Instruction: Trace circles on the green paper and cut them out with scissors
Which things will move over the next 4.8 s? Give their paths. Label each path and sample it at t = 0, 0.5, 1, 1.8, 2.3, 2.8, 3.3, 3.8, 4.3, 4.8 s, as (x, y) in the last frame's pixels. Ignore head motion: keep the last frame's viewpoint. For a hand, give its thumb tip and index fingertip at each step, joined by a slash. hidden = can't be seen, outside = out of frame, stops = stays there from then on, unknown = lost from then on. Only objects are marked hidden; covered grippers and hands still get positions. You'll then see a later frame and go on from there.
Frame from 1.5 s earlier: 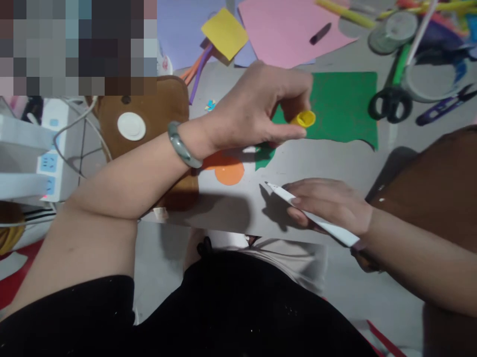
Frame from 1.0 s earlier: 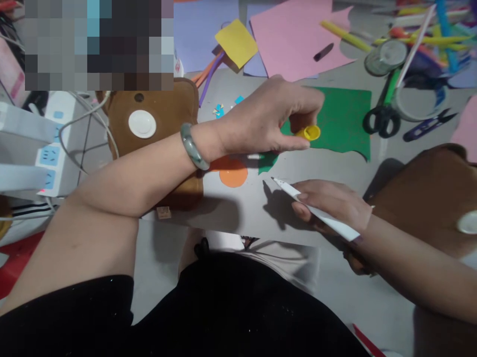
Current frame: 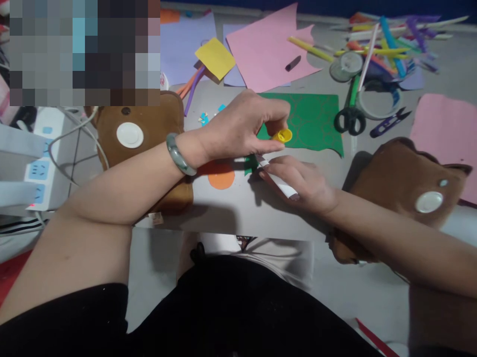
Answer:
yellow glue stick with red cap: (282, 136) (282, 136) (281, 136) (282, 136) (283, 136) (283, 136) (282, 136) (281, 136) (269, 97) (234, 77)
white marker pen: (277, 178) (274, 176) (277, 180) (309, 108) (283, 97) (291, 97) (311, 111) (317, 118) (399, 85) (444, 85)
left hand: (282, 140)/(272, 141) (288, 142)/(272, 141) (279, 142)/(270, 140) (283, 142)/(273, 139) (281, 142)/(272, 140) (278, 143)/(272, 140) (282, 143)/(271, 137) (283, 145)/(270, 139) (278, 78)/(260, 76) (251, 33)/(237, 52)
right hand: (266, 176)/(260, 172) (268, 176)/(257, 172) (274, 179)/(263, 175) (279, 114)/(274, 122) (258, 121)/(273, 134) (259, 120)/(269, 131) (280, 117)/(285, 126) (285, 123)/(292, 131) (385, 59)/(377, 89) outside/(445, 61)

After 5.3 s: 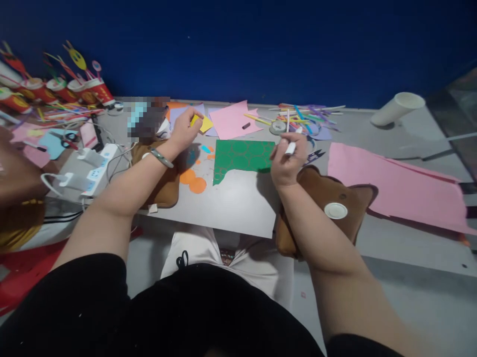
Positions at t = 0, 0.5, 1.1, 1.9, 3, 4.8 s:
yellow glue stick with red cap: (195, 120) (189, 130) (191, 133) (194, 136) (194, 135) (217, 141)
white marker pen: (292, 145) (306, 141) (302, 141) (311, 142) (307, 141) (303, 138)
left hand: (197, 117)/(200, 118) (193, 131)/(194, 130) (189, 137)/(196, 126) (191, 139)/(200, 136) (196, 127)/(200, 119) (224, 142)/(219, 133)
right hand: (280, 135)/(280, 139) (308, 125)/(306, 131) (297, 133)/(300, 133) (305, 135)/(307, 133) (302, 132)/(303, 134) (295, 131)/(296, 132)

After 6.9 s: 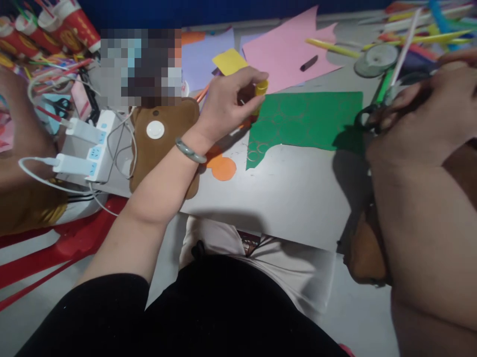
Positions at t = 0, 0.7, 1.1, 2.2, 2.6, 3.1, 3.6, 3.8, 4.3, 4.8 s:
yellow glue stick with red cap: (259, 93) (256, 102) (256, 102) (257, 103) (261, 100) (261, 101) (257, 103) (257, 103) (264, 94) (261, 94)
white marker pen: hidden (438, 87) (436, 86) (445, 90) (446, 89) (430, 94) (429, 89) (399, 99) (295, 124) (297, 115)
left hand: (259, 100)/(267, 87) (262, 103)/(257, 82) (262, 103)/(257, 85) (251, 108)/(260, 79) (255, 106)/(264, 78) (255, 106)/(265, 79) (259, 103)/(264, 89) (256, 104)/(267, 90) (261, 105)/(272, 94) (261, 99)/(265, 86)
right hand: (438, 76)/(463, 66) (396, 62)/(415, 69) (395, 61)/(410, 71) (449, 53)/(401, 80) (448, 57)/(400, 78) (430, 67)/(383, 84) (414, 68)/(378, 74) (400, 81)/(362, 77) (272, 125)/(284, 128) (275, 107)/(290, 117)

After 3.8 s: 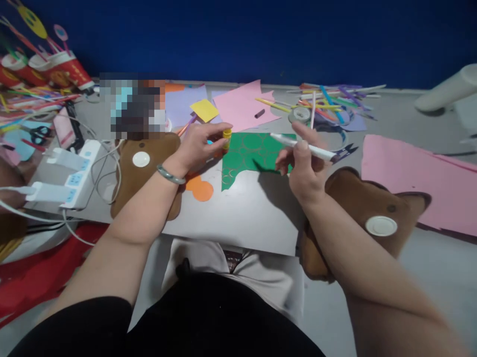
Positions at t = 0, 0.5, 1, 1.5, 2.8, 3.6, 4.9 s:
yellow glue stick with red cap: (226, 139) (230, 133) (228, 133) (220, 139) (213, 138) (229, 140) (232, 147)
white marker pen: (304, 147) (253, 156) (255, 149) (262, 146) (253, 137) (256, 142) (251, 143)
green paper with traced circles: (254, 153) (254, 153) (254, 153) (254, 153) (262, 159) stops
left hand: (225, 140)/(233, 130) (229, 140)/(236, 133) (228, 136)/(231, 128) (219, 130)/(220, 128) (217, 126)/(216, 126) (236, 136)/(230, 126) (233, 148)/(233, 140)
right hand: (299, 138)/(286, 131) (237, 156)/(246, 158) (239, 143)/(251, 149) (249, 140)/(254, 145) (247, 164)/(240, 145) (250, 160)/(242, 148) (251, 156)/(240, 146)

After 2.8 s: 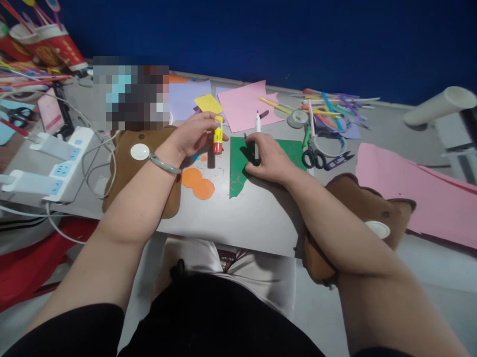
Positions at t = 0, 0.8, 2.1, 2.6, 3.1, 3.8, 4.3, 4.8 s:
yellow glue stick with red cap: (218, 135) (234, 138) (237, 145) stops
left hand: (223, 123)/(221, 122) (241, 135)/(235, 124) (239, 147)/(239, 139) (235, 147)/(237, 137) (233, 148)/(237, 137) (232, 148)/(240, 136) (236, 147)/(243, 135) (231, 149)/(243, 137)
right hand: (249, 164)/(243, 145) (252, 160)/(245, 147) (254, 156)/(244, 145) (253, 153)/(243, 142) stops

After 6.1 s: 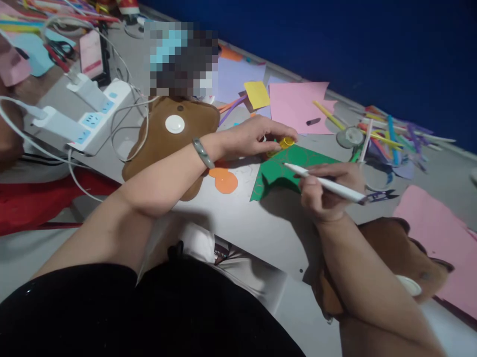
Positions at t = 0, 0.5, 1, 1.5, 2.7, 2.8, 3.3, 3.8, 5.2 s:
yellow glue stick with red cap: (282, 146) (282, 145) (282, 145) (281, 145) (281, 145) (282, 144) (285, 145) (286, 145) (238, 92)
white marker pen: (325, 183) (285, 176) (281, 177) (301, 166) (314, 160) (315, 154) (315, 132) (308, 126) (371, 159)
right hand: (294, 173)/(291, 168) (270, 174)/(270, 175) (270, 174)/(268, 175) (286, 162)/(284, 162) (298, 146)/(304, 156) (302, 141)/(308, 151) (287, 131)/(296, 138) (272, 130)/(287, 137) (368, 140)/(364, 159)

